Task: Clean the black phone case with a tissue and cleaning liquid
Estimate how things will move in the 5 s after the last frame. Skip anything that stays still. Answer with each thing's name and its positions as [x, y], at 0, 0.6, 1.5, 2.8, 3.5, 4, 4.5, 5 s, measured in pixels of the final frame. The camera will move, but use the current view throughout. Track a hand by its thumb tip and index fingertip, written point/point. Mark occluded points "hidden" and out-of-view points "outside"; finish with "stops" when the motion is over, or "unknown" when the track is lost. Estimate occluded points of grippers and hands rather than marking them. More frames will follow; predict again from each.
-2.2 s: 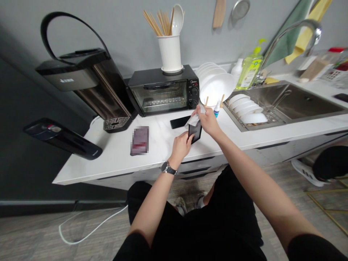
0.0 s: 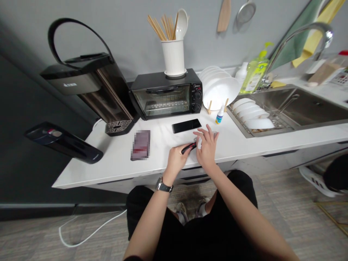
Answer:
phone in black case: [194, 145] [192, 144] hidden [199, 138] [197, 142] stops
white tissue: [199, 143] [197, 146] [187, 153] [187, 153] [204, 138] [191, 152] [207, 140] [189, 155]
right hand: [198, 139]/[191, 133] [192, 141]/[190, 141] [185, 158]/[173, 148] [192, 154]/[178, 144] [205, 146]/[201, 128] [191, 153]/[181, 145] [206, 140]/[199, 129] [189, 154]/[179, 144]

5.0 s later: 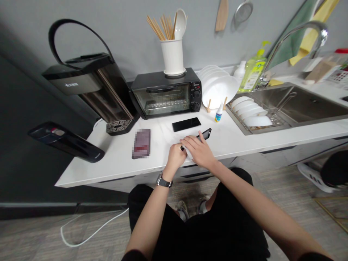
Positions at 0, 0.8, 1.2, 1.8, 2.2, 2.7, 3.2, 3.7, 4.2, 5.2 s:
white tissue: [189, 152] [184, 150] [200, 143] [182, 150] [183, 154] [200, 137] [194, 137] [200, 143] [200, 135] [211, 131]
left hand: [186, 148]/[189, 151] [186, 147]/[188, 150] [191, 145]/[193, 146] [188, 146]/[191, 145] [186, 147]/[189, 145] [192, 144]/[193, 145] [188, 146]/[192, 148] [191, 145]/[193, 145] [192, 144]/[193, 145] [187, 144]/[186, 139]
right hand: [190, 151]/[179, 142] [181, 154]/[176, 143] [202, 142]/[194, 134] [178, 154]/[173, 144] [180, 154]/[172, 143] [206, 137]/[197, 132] [188, 147]/[186, 134] [196, 141]/[193, 136] [199, 132]/[195, 131] [215, 128]/[209, 128]

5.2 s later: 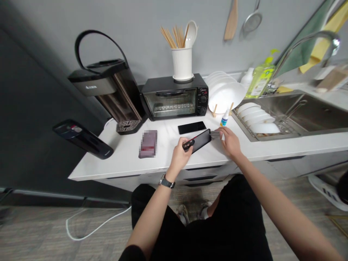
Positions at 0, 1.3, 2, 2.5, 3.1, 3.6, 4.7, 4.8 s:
phone in black case: [198, 141] [197, 143] [193, 146] [196, 139] [195, 142] [193, 147] [195, 144] [195, 144]
white tissue: [216, 135] [195, 137] [189, 140] [195, 131] [198, 137] [193, 137] [191, 140] [194, 136]
left hand: [192, 147]/[191, 142] [199, 144]/[200, 146] [196, 146]/[198, 141] [200, 144]/[200, 149] [199, 146]/[199, 151] [198, 146]/[199, 148] unknown
right hand: [220, 133]/[214, 132] [197, 135]/[191, 128] [191, 138]/[182, 133] [197, 125]/[193, 131] [196, 134]/[189, 130] [190, 130]/[189, 130] [188, 136]/[183, 130] [191, 131]/[188, 129]

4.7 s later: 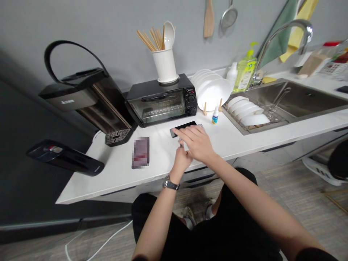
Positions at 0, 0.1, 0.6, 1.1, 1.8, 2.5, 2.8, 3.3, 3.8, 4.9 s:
phone in black case: [188, 146] [189, 146] [194, 139] [194, 139] [194, 140] [190, 147] [190, 145] [192, 140] [190, 150] hidden
white tissue: [182, 144] [186, 138] [191, 128] [180, 145] [192, 128] [186, 139] [186, 136] [189, 128] [185, 141] [183, 145]
right hand: [179, 140]/[172, 134] [182, 135]/[179, 132] [199, 118]/[199, 131] [179, 139]/[176, 139] [199, 117]/[199, 131] [184, 132]/[183, 134] [184, 127]/[184, 132] [196, 123]/[191, 127] [180, 135]/[181, 137] [181, 141]/[177, 140]

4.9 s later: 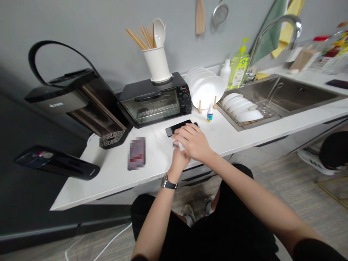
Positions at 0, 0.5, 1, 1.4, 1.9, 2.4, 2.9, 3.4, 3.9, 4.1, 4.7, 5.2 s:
phone in black case: hidden [188, 139] [186, 149] [190, 140] [191, 139] [190, 143] [190, 147] [190, 140] [194, 150] [191, 152] [190, 149] [187, 150]
white tissue: [178, 144] [189, 124] [184, 142] [186, 129] [190, 124] [180, 148] [189, 135] [212, 132] [209, 129] [208, 130] [177, 146] [197, 142]
right hand: [176, 141]/[172, 140] [191, 119]/[189, 127] [180, 137]/[177, 138] [183, 123]/[186, 132] [196, 115]/[198, 129] [179, 141]/[175, 140] [188, 125]/[189, 133] [214, 121]/[216, 132] [216, 120]/[215, 132] [212, 124]/[209, 132] [175, 161]/[171, 153] [197, 155]/[192, 144]

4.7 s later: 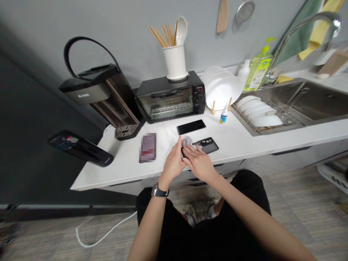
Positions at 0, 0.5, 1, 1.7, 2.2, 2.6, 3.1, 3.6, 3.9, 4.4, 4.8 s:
white tissue: [188, 144] [208, 142] [187, 144] [204, 141] [188, 150] [208, 142] [202, 140] [200, 148] [205, 142] [188, 150] [204, 143]
right hand: [185, 159]/[181, 150] [208, 155]/[203, 144] [185, 153]/[182, 146] [209, 146]/[206, 139] [186, 162]/[180, 155] [211, 151]/[207, 142] [196, 149]/[194, 141] [201, 162]/[195, 151] [204, 150]/[204, 139] [187, 164]/[182, 154] [208, 149]/[207, 139]

